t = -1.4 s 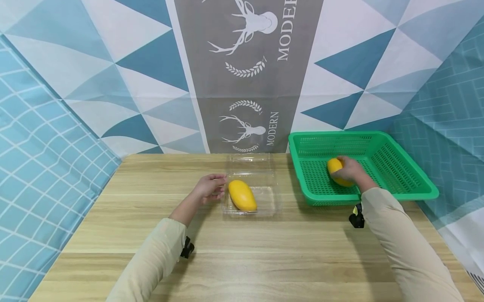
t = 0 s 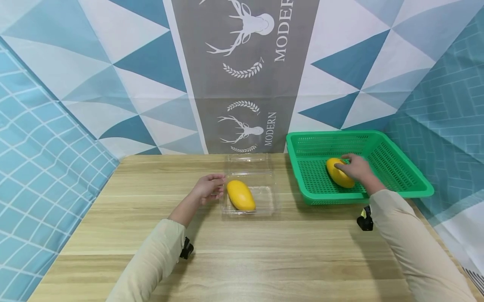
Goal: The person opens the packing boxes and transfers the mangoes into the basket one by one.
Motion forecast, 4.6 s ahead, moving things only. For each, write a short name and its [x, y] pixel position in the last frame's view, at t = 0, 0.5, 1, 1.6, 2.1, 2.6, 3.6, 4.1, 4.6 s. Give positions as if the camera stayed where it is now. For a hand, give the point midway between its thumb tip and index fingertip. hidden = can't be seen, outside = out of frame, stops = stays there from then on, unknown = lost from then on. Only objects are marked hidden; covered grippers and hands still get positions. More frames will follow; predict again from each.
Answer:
right hand: [337, 161] [336, 158] [329, 153] [317, 152] [307, 155] [297, 157] [280, 162] [270, 165] [261, 170]

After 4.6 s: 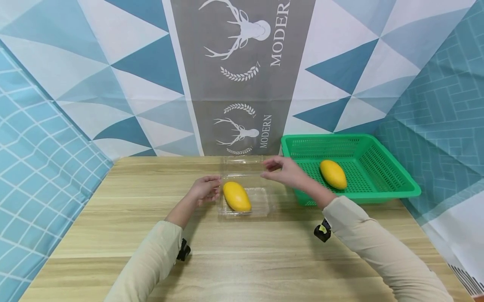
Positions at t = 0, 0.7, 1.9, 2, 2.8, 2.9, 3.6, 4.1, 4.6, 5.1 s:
right hand: [257, 171] [248, 175] [238, 183] [237, 184] [231, 187] [231, 187] [227, 190] stops

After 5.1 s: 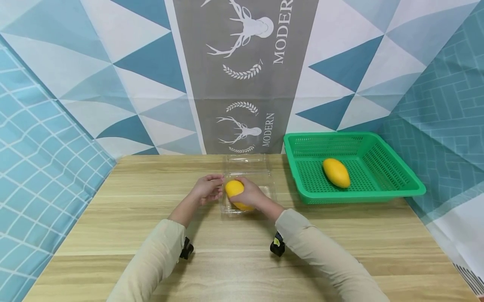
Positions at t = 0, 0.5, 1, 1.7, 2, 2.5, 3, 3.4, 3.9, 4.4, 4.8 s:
yellow mango: [239, 195] [244, 189] [251, 182] [261, 175] [266, 171] [273, 165] [278, 162] [283, 160] [288, 159] [292, 158] [295, 158]
right hand: [227, 190] [231, 183] [239, 177] [249, 168] [255, 164] [262, 157] [268, 154] [273, 151] [278, 150] [282, 150] [285, 148]

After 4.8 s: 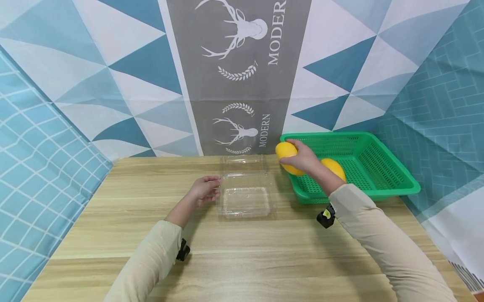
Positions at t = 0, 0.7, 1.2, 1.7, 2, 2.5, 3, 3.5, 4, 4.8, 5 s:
yellow mango: [291, 159] [302, 158] [309, 158] [317, 158] [320, 158] [325, 159] [328, 160] [332, 160] [337, 162] [342, 162] [344, 162]
right hand: [281, 149] [293, 149] [300, 149] [308, 148] [311, 149] [316, 149] [320, 150] [325, 151] [330, 152] [337, 152] [338, 152]

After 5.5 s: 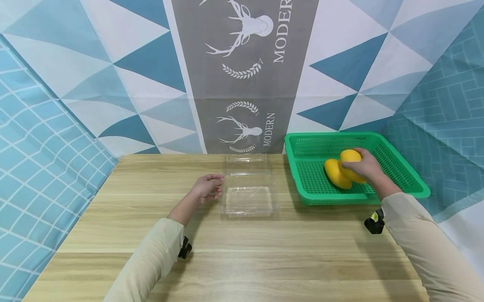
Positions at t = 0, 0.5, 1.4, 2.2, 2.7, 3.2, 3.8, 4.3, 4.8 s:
yellow mango: [354, 165] [358, 167] [363, 168] [364, 169] [365, 170] [364, 171] [364, 172] [362, 173] hidden
right hand: [348, 155] [353, 156] [357, 158] [361, 159] [361, 161] [361, 163] stops

